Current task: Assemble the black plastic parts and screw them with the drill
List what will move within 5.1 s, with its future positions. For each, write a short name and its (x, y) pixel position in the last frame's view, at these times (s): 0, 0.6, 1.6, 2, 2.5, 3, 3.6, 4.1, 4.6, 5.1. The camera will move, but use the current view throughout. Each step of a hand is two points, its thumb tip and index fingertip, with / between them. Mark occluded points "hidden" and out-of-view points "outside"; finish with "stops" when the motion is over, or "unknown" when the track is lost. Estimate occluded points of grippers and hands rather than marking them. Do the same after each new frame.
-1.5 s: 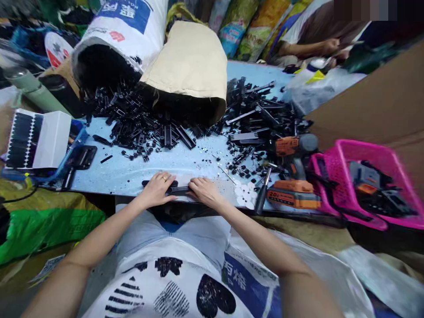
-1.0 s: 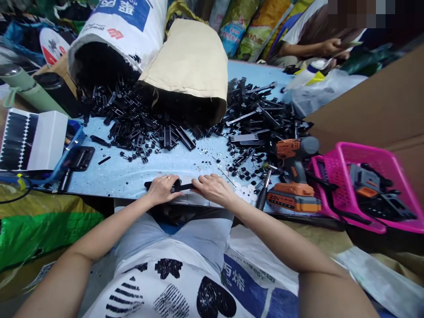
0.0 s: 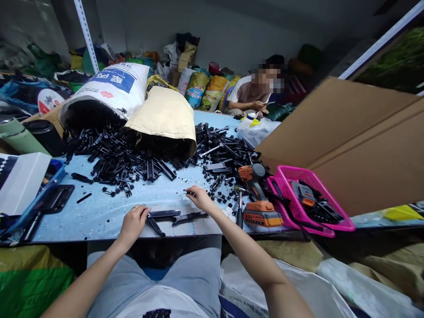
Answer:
black plastic stand base: (164, 214) (167, 212) (164, 214) (161, 214) (164, 215) (171, 217) (164, 235) (181, 264) (159, 185) (153, 183)
black forked plastic strip: (190, 217) (190, 217) (190, 217) (190, 217) (190, 217) (178, 225) (177, 230) hidden hidden hidden
left hand: (149, 209)/(150, 210) (154, 208)/(153, 209) (152, 210)/(153, 203) (156, 224)/(148, 227) (156, 223)/(153, 229) (170, 224)/(170, 211) (167, 224)/(158, 227) (161, 270)/(178, 250) (158, 180)/(153, 171) (119, 174)/(116, 175)
right hand: (188, 195)/(185, 192) (184, 210)/(184, 207) (181, 210)/(178, 214) (161, 220)/(155, 207) (152, 217)/(147, 210) (181, 231)/(177, 214) (187, 237)/(196, 230) (183, 232)/(174, 207) (164, 169)/(166, 159) (232, 132)/(237, 130)

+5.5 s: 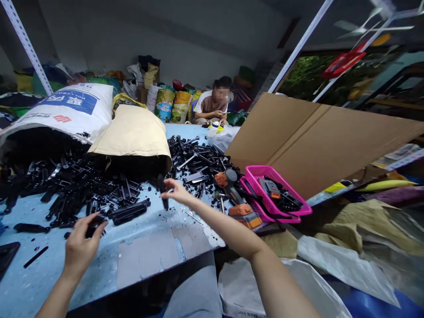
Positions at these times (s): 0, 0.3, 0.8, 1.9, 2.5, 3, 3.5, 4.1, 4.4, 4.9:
black plastic stand base: (164, 193) (151, 242) (136, 245) (137, 241) (192, 244) (206, 265) (285, 203) (205, 146) (155, 224) (145, 246)
short black plastic link: (94, 225) (109, 242) (116, 241) (126, 267) (157, 285) (180, 267) hidden hidden hidden hidden
left hand: (105, 223)/(97, 214) (107, 240)/(110, 231) (119, 243)/(120, 229) (134, 254)/(137, 260) (148, 300)/outside (180, 275)/(176, 262) (149, 258)/(150, 246) (137, 257)/(140, 248) (120, 231)/(122, 226) (88, 189)/(82, 191)
right hand: (159, 196)/(159, 184) (158, 247)/(158, 232) (128, 233)/(123, 222) (145, 241)/(138, 225) (189, 262)/(186, 242) (208, 270)/(207, 257) (275, 200)/(282, 199) (201, 149)/(211, 150) (151, 235)/(154, 221) (145, 254)/(144, 239)

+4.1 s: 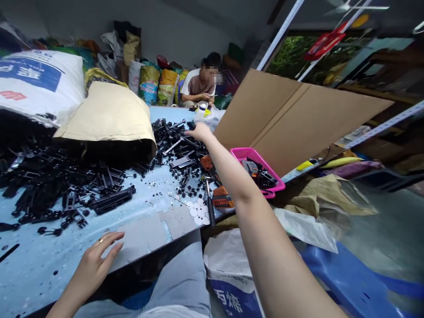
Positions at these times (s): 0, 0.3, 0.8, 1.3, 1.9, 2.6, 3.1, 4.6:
black plastic stand base: (191, 126) (142, 209) (133, 230) (138, 220) (139, 219) (134, 219) (117, 224) (130, 228)
short black plastic link: hidden hidden (41, 189) (113, 216) (121, 223) (122, 225) hidden (118, 215)
left hand: (121, 242)/(125, 233) (102, 219)/(105, 214) (63, 179)/(55, 181) (118, 217)/(116, 211) (120, 226)/(122, 211) (117, 233)/(122, 217) (105, 232)/(109, 215) (119, 213)/(122, 210)
right hand: (187, 130)/(198, 131) (137, 220)/(141, 206) (132, 238)/(131, 224) (132, 206)/(128, 201) (128, 221)/(124, 204) (129, 227)/(119, 211) (115, 233)/(111, 213) (151, 245)/(142, 246)

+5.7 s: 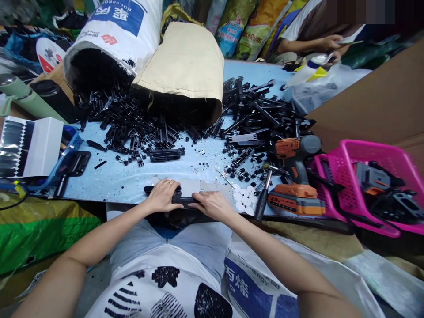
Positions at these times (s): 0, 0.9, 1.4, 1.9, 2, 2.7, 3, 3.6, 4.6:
black plastic stand base: (161, 190) (171, 187) (171, 187) (171, 187) (171, 187) (172, 188) (180, 190) (180, 236) (165, 153)
black forked plastic strip: (186, 201) (187, 196) (191, 197) (191, 197) (191, 197) (191, 197) (182, 197) (186, 241) hidden
left hand: (184, 206)/(181, 188) (186, 139)/(190, 139) (163, 154)/(163, 158) (154, 179)/(153, 183) (155, 179)/(154, 182) (162, 187)/(161, 180) (174, 201)/(178, 188) (158, 231)/(172, 231) (147, 148)/(142, 139)
right hand: (191, 204)/(197, 199) (197, 201)/(198, 194) (221, 149)/(221, 148) (213, 161)/(212, 157) (210, 161)/(210, 156) (190, 186)/(187, 188) (186, 190)/(183, 187) (212, 234)/(202, 234) (190, 135)/(192, 130)

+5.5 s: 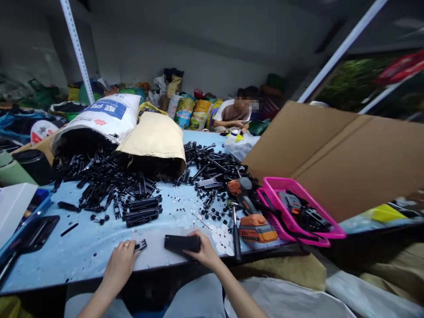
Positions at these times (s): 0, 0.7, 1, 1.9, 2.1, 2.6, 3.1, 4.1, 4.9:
black plastic stand base: (182, 244) (176, 244) (175, 240) (176, 238) (166, 235) (154, 225) (155, 224) (158, 239) (140, 248)
short black plastic link: (140, 246) (138, 247) (137, 246) (140, 244) (137, 239) (141, 232) (145, 222) hidden hidden
left hand: (137, 251)/(137, 248) (138, 252)/(135, 244) (137, 251)/(134, 244) (139, 248)/(139, 240) (138, 240)/(140, 232) (145, 232)/(147, 222) (145, 227)/(148, 213) (150, 243)/(155, 236) (165, 260)/(161, 238)
right hand: (185, 249)/(189, 239) (183, 254)/(182, 240) (184, 245)/(183, 234) (181, 248)/(183, 231) (166, 240)/(164, 227) (151, 231)/(146, 217) (152, 231)/(150, 213) (196, 171)/(196, 175) (174, 253)/(178, 246)

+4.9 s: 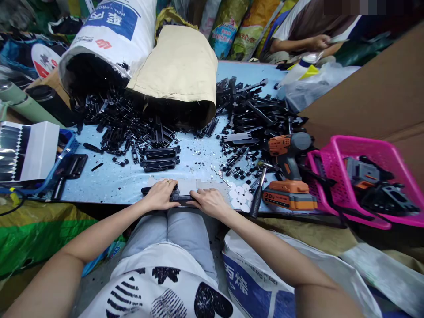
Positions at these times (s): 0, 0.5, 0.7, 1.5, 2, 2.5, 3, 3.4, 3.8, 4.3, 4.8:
black plastic stand base: (158, 192) (157, 192) (159, 189) (169, 186) (169, 186) (169, 186) (171, 187) (172, 186) (172, 189) (181, 187) (179, 249)
black forked plastic strip: (184, 199) (180, 194) (174, 192) (182, 194) (182, 194) (182, 194) (182, 194) (182, 194) (182, 194) (187, 193) (182, 249)
left hand: (181, 205)/(178, 187) (175, 196)/(175, 185) (178, 199)/(179, 184) (115, 166)/(118, 163) (138, 179)/(144, 177) (143, 185)/(150, 187) (157, 184)/(158, 183) (164, 199)/(159, 206) (163, 196)/(159, 200) (179, 194)/(174, 184) (163, 231)/(163, 228)
right hand: (189, 201)/(194, 196) (187, 195)/(191, 188) (188, 195)/(192, 189) (184, 145)/(180, 142) (192, 152)/(189, 148) (187, 182)/(184, 181) (186, 191)/(182, 183) (156, 193)/(149, 183) (156, 189)/(152, 180) (190, 196)/(202, 195) (200, 246)/(203, 231)

